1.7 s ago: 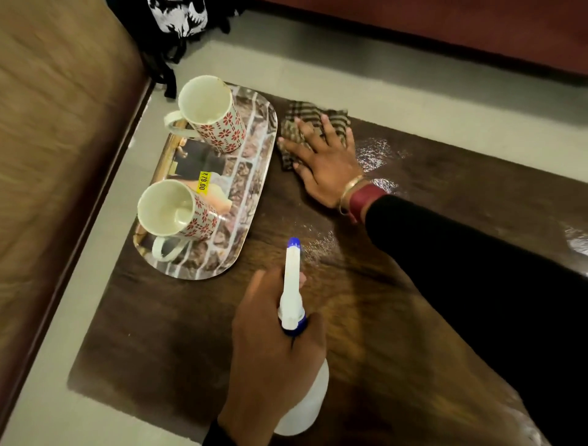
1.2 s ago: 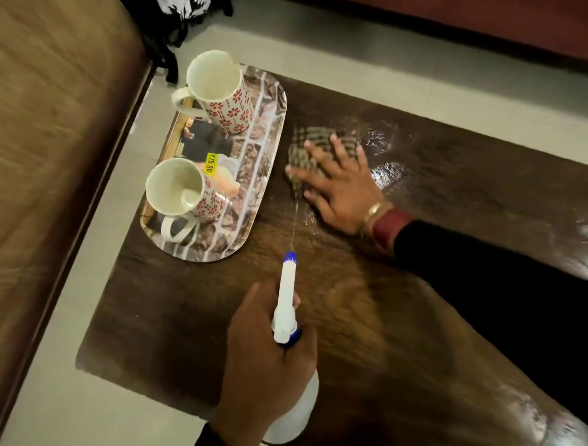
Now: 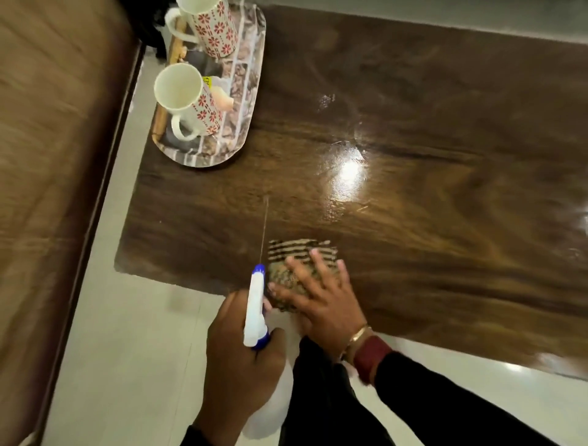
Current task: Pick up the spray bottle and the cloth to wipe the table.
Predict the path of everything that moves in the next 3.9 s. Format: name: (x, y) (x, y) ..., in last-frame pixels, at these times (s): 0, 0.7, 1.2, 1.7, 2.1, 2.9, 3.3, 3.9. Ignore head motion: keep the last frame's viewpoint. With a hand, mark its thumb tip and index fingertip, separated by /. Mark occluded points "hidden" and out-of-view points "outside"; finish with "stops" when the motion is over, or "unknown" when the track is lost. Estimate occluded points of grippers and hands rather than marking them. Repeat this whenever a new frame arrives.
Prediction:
white spray bottle with blue nozzle: (262, 363) (268, 396) (180, 375) (143, 352) (117, 339) (108, 337) (145, 378) (204, 261)
checkered cloth: (300, 271) (314, 262) (312, 221) (277, 240) (184, 201) (243, 249) (288, 243) (326, 256)
left hand: (281, 331)/(261, 301) (293, 365)/(286, 338) (209, 367)/(204, 344) (163, 323)/(158, 297) (136, 311)/(125, 291) (131, 308)/(122, 293) (164, 377)/(169, 348) (214, 244)/(201, 213)
right hand: (298, 312)/(276, 281) (297, 301)/(289, 266) (265, 240)/(271, 210) (248, 272)/(240, 239) (154, 233)/(145, 203) (226, 285)/(205, 251) (246, 266)/(248, 234) (297, 286)/(295, 254)

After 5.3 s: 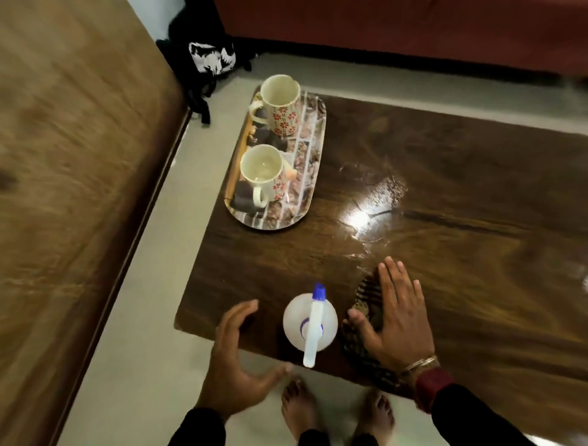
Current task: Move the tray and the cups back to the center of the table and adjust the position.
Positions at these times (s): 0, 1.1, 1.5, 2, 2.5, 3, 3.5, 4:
patterned serving tray: (277, 159) (274, 154) (282, 157) (359, 174) (492, 225) (534, 248) stops
white mug with red flowers: (264, 171) (262, 172) (267, 175) (328, 176) (459, 209) (495, 228) stops
white mug with red flowers: (281, 104) (280, 100) (296, 103) (411, 135) (577, 216) outside outside outside
left hand: (291, 363)/(254, 305) (264, 224)/(257, 228) (265, 225)/(253, 229) (291, 218)/(287, 207) (398, 230)/(399, 221) (434, 242)/(429, 227) (432, 240)/(426, 225) (432, 249)/(423, 235)
right hand: (353, 307)/(383, 265) (311, 96)/(311, 94) (332, 106)/(330, 104) (430, 172)/(432, 163) (566, 259)/(571, 261) outside outside outside

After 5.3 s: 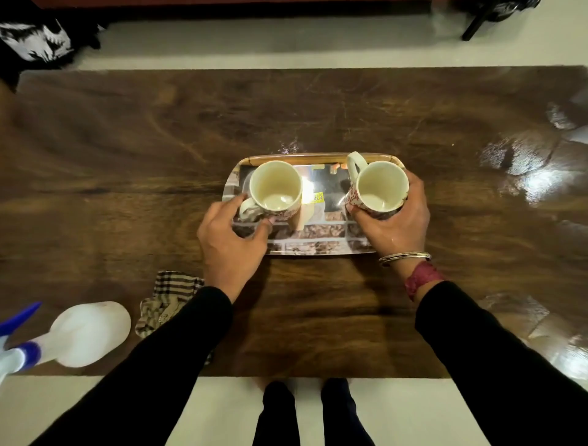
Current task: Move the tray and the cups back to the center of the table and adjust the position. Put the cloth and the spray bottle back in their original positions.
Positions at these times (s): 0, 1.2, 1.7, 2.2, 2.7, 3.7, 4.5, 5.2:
checkered cloth: (170, 308) (170, 308) (170, 308) (170, 308) (170, 308) (170, 308) (170, 308) (182, 308)
white mug with red flowers: (276, 189) (267, 188) (268, 191) (266, 197) (265, 197) (265, 197) (260, 200) (260, 200)
left hand: (270, 219)/(245, 191) (305, 185)/(244, 178) (298, 168)/(245, 182) (292, 222)/(244, 178) (290, 224)/(250, 181) (290, 225)/(252, 180) (234, 267)/(200, 241) (93, 367)/(59, 399)
right hand: (352, 203)/(395, 170) (344, 205)/(402, 189) (343, 206)/(401, 189) (350, 216)/(396, 196) (353, 212)/(403, 189) (352, 215)/(401, 193) (302, 274)/(327, 252) (142, 359)/(158, 292)

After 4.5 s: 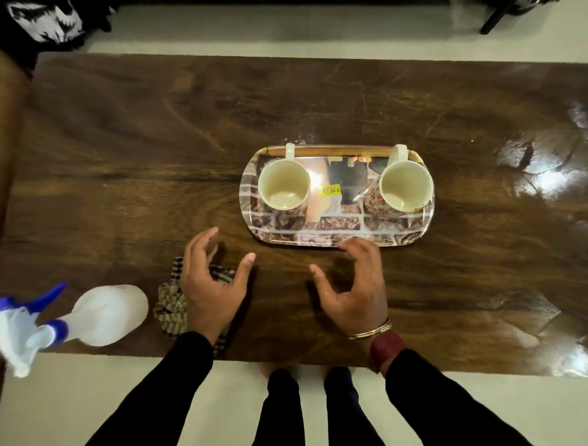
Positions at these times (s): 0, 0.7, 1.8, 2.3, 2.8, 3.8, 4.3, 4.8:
white spray bottle with blue nozzle: (78, 324) (78, 324) (103, 320) (298, 316) (577, 311) outside outside outside
checkered cloth: (188, 303) (174, 304) (176, 300) (400, 322) outside outside outside outside
left hand: (251, 256)/(217, 229) (114, 348)/(82, 377) (109, 303)/(97, 289) unknown
right hand: (317, 264)/(342, 244) (158, 342)/(173, 278) (200, 257)/(187, 260) unknown

